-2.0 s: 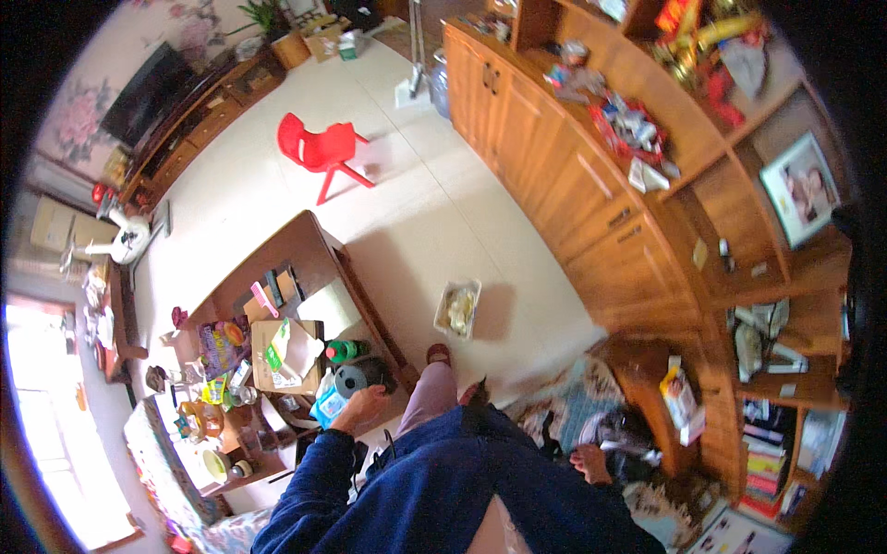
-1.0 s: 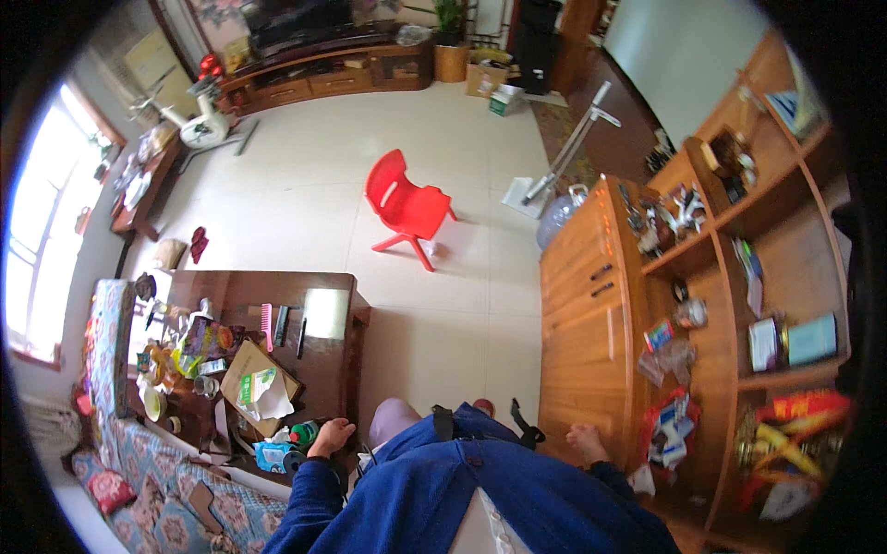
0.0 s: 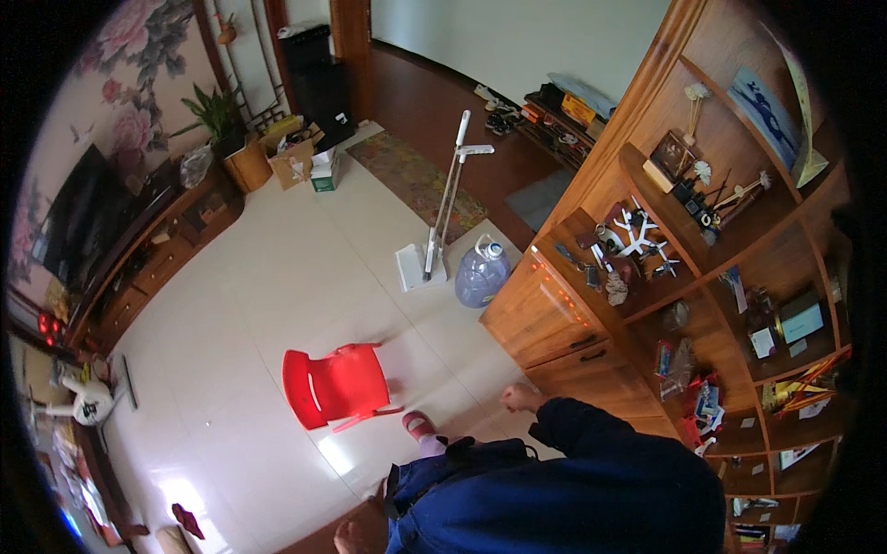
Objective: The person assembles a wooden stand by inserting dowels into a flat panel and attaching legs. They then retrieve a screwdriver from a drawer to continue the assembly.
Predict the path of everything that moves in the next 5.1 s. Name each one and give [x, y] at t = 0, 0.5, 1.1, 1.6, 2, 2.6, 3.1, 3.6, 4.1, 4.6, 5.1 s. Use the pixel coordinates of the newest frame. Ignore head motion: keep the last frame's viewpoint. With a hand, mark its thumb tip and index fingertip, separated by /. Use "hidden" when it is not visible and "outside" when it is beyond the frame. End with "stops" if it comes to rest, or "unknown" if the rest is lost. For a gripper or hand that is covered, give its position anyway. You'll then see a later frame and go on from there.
left hand: [355, 514]/[357, 514] [350, 478]/[349, 478] [275, 487]/[274, 486] [207, 467]/[210, 471] [175, 433]/[181, 439] [128, 403]/[133, 410] [120, 371]/[124, 378] [117, 378]/[122, 384] [103, 366]/[107, 370] [127, 316]/[130, 314] [135, 316]/[136, 310]
right hand: [500, 402]/[507, 408] [459, 379]/[467, 386] [400, 362]/[404, 366] [261, 341]/[265, 345] [215, 292]/[220, 294] [163, 287]/[169, 291] [153, 261]/[157, 263] [137, 260]/[140, 261] [125, 279]/[129, 280] [158, 277]/[162, 272] [170, 275]/[170, 267]

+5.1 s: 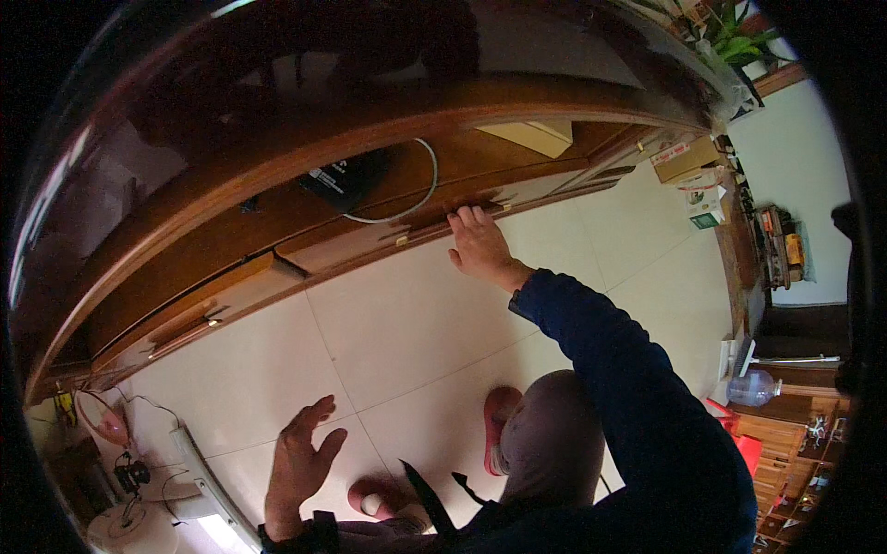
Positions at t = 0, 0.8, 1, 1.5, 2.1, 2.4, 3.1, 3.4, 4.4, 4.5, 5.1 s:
wooden drawer: [437, 222] [466, 282] stops
long yellow-handled screwdriver: hidden hidden hidden hidden hidden hidden hidden hidden [584, 254] [578, 249] [509, 275]
clear plastic bag: hidden [607, 270] [607, 270] [607, 270] [607, 270] [607, 270] [607, 270] [607, 270] [585, 290] [577, 287] [534, 302]
small yellow tool with thin shaft: hidden [566, 223] [566, 223] [564, 232] [562, 239] [569, 249] hidden hidden hidden hidden hidden
left hand: [341, 436]/[329, 401] [383, 437]/[373, 402] [388, 440]/[378, 406] [387, 438]/[376, 408] [379, 432]/[370, 400] [379, 430]/[370, 398] [381, 430]/[374, 396] [378, 430]/[368, 398] [372, 431]/[361, 400] [375, 429]/[364, 398] [381, 404]/[379, 383]
right hand: [452, 250]/[454, 219] [517, 341]/[508, 327] [547, 256]/[539, 250] [536, 236]/[540, 233] [553, 236]/[550, 238] [556, 234]/[551, 234] [542, 244]/[541, 245] [543, 245]/[545, 247] [579, 255]/[571, 255] [576, 255]/[568, 248] [528, 286]/[518, 263]

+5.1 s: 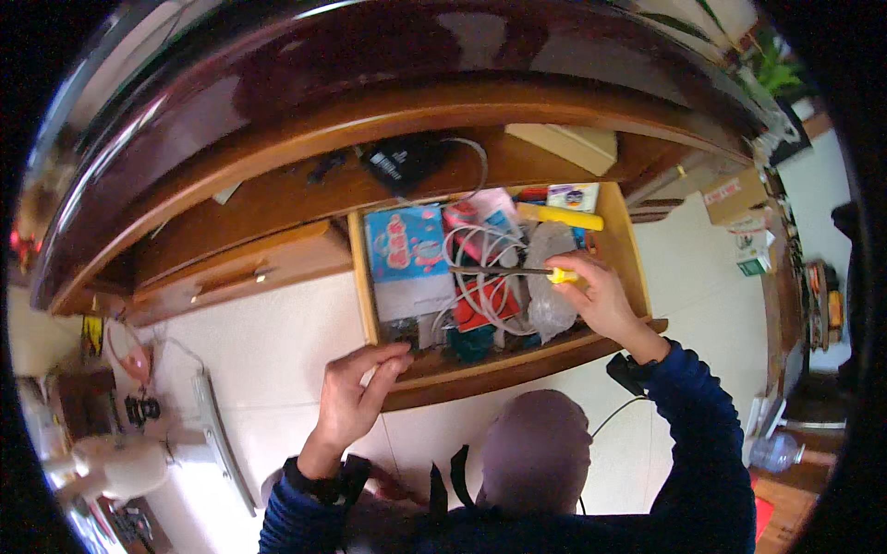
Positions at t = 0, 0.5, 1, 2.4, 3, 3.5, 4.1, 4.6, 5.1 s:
wooden drawer: [502, 294] [502, 294] [502, 294] [502, 294] [502, 304] [498, 277] [473, 213] stops
long yellow-handled screwdriver: [541, 273] [486, 322] [503, 363] [546, 382] [549, 380] [577, 347] [607, 367] [694, 413] [702, 540]
clear plastic bag: [550, 284] [495, 270] [509, 256] [509, 256] [509, 256] [509, 256] [509, 256] [509, 256] hidden
left hand: [397, 365]/[400, 347] [403, 363]/[400, 341] [393, 372]/[396, 373] [425, 431]/[426, 412] [435, 422]/[434, 400] [441, 372]/[435, 356] [422, 377]/[404, 351] [636, 383]/[626, 347] [740, 516]/[736, 498]
right hand: [557, 287]/[550, 263] [527, 315]/[511, 299] [526, 376]/[515, 353] [552, 397]/[557, 382] [557, 401]/[560, 385] [576, 371]/[576, 363] [610, 390]/[609, 381] [693, 428]/[685, 424] [698, 549]/[693, 545]

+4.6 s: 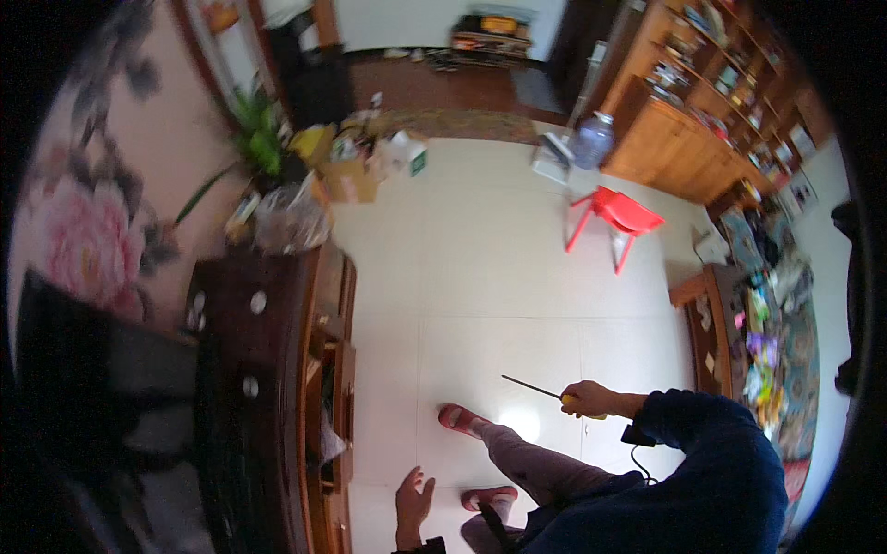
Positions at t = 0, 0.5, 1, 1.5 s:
long yellow-handled screwdriver: [554, 396] [765, 365] hidden hidden
left hand: [435, 482]/[417, 469] [715, 387]/[688, 382] unknown
right hand: [561, 410]/[564, 405] [768, 377]/[761, 380] unknown

